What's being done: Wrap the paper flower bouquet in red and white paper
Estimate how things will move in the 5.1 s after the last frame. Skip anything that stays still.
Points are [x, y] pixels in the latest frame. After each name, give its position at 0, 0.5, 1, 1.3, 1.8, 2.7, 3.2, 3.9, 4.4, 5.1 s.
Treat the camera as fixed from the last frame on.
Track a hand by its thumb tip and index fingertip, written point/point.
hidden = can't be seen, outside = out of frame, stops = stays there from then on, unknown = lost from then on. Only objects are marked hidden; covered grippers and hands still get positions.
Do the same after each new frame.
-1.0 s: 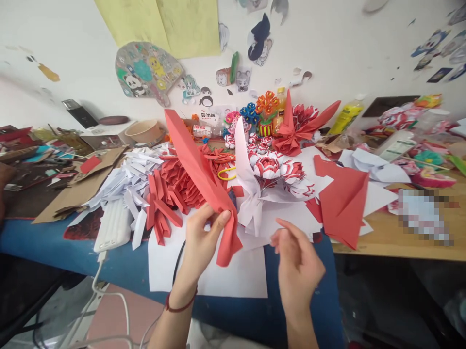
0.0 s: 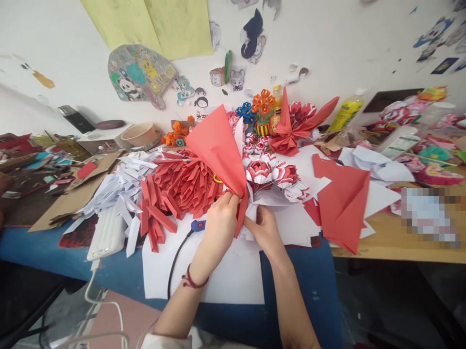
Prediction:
folded red wrapping paper: [221, 157] [215, 163] [226, 154] [222, 155] [189, 139] [166, 134] [190, 133] [188, 129] [193, 129] [201, 119]
red and white paper flower bouquet: [269, 179] [267, 178] [272, 177] [270, 177] [266, 161] [263, 147] [266, 154] [271, 146] [269, 146] [276, 149]
left hand: [235, 202]/[238, 209] [238, 203]/[240, 207] [237, 200]/[238, 205] [236, 198]/[236, 203] [235, 201]/[235, 204] [242, 184]/[235, 186] [239, 182]/[239, 179] [223, 179]/[231, 183] [226, 182]/[237, 184] [229, 189]/[234, 182]
right hand: [239, 215]/[243, 204] [245, 207]/[240, 204] [238, 203]/[240, 201] [239, 202]/[240, 204] [234, 197]/[236, 198] [230, 184]/[233, 176] [240, 189]/[238, 173] [241, 182]/[242, 174] [243, 184]/[241, 174] [236, 188]/[236, 174]

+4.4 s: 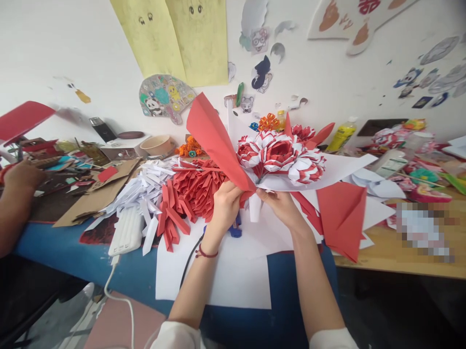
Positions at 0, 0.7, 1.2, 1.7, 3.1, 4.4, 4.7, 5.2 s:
folded red wrapping paper: [217, 143] [227, 137] [292, 104] [312, 130] [295, 112] [212, 128] [216, 128] [219, 131]
red and white paper flower bouquet: [278, 160] [284, 163] [269, 148] [251, 129] [246, 146] [282, 150] stops
left hand: [241, 188]/[250, 190] [245, 193]/[249, 188] [261, 205]/[259, 183] [266, 206]/[263, 184] [255, 194]/[255, 171] [261, 178]/[257, 159] [259, 179]/[255, 159] unknown

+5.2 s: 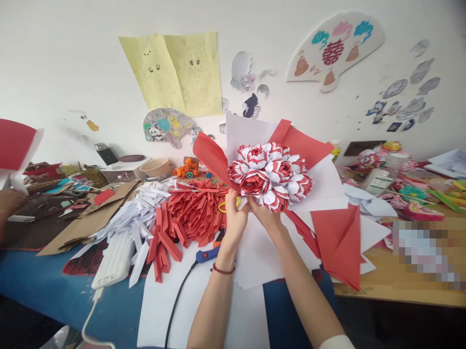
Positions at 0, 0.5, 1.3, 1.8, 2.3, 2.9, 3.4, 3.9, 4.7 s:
folded red wrapping paper: [212, 157] [215, 160] [214, 161] [243, 140] [270, 129] [273, 134] [263, 136] [246, 144] [228, 143]
red and white paper flower bouquet: [272, 174] [274, 172] [273, 169] [290, 167] [243, 173] [240, 167] [286, 182] [288, 179] [274, 173]

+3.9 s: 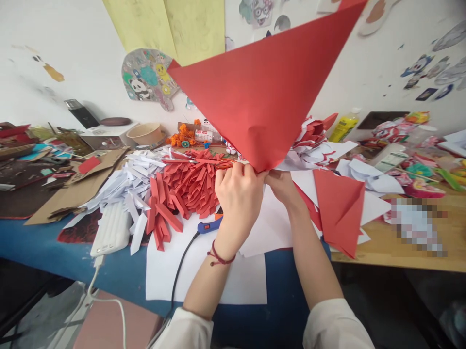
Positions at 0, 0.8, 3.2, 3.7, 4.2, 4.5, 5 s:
folded red wrapping paper: [262, 97] [238, 95] [303, 81] [272, 84] [266, 82] [256, 92] [261, 88]
red and white paper flower bouquet: [309, 147] [294, 140] hidden [306, 154] [305, 146] [304, 142] [304, 146]
left hand: [269, 168]/[257, 178] [260, 169]/[255, 173] [268, 191]/[267, 174] [260, 176]/[257, 177] [253, 172]/[245, 178] [264, 171]/[252, 180] [260, 173]/[250, 180]

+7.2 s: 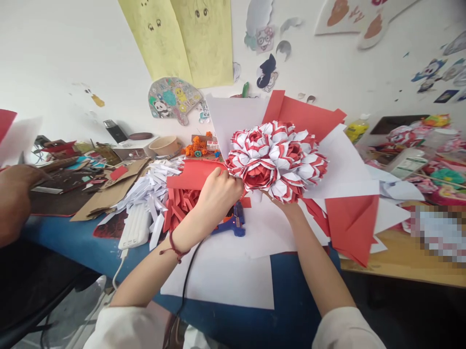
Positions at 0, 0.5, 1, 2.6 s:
folded red wrapping paper: [197, 176] [198, 175] [226, 138] [205, 153]
red and white paper flower bouquet: hidden hidden [289, 145] [274, 164]
left hand: [225, 185]/[232, 193] [231, 182]/[236, 185] [254, 188]/[244, 193] [253, 182]/[247, 171]

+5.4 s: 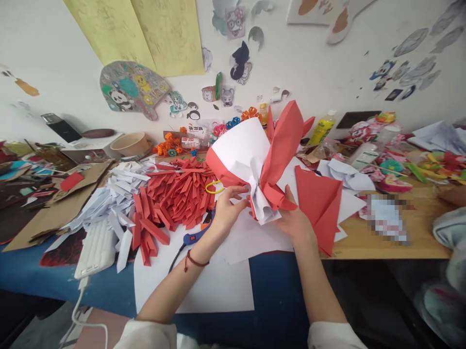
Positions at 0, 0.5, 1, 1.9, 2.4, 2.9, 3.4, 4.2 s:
folded red wrapping paper: [282, 150] [277, 151] [281, 156] [282, 156] [270, 157] [265, 158] [264, 158] [273, 159]
red and white paper flower bouquet: [244, 160] [239, 160] [239, 161] [236, 161] [224, 168] [220, 170] [219, 171] [227, 167]
blue hot glue gun: [197, 236] [213, 226] [206, 232] [202, 241] [221, 244] [228, 245] [230, 249] [229, 256]
left hand: [248, 200]/[248, 191] [203, 230]/[199, 221] [198, 239]/[203, 222] [193, 257]/[202, 238] [212, 259]/[224, 245] [214, 260]/[223, 239] [215, 260]/[224, 237] [208, 270]/[217, 245]
right hand: [264, 209]/[263, 194] [267, 197]/[261, 188] [262, 203]/[256, 200] [258, 203]/[248, 202] [251, 210]/[245, 206] [249, 212]/[243, 206] [249, 213]/[241, 206] [251, 209]/[249, 209]

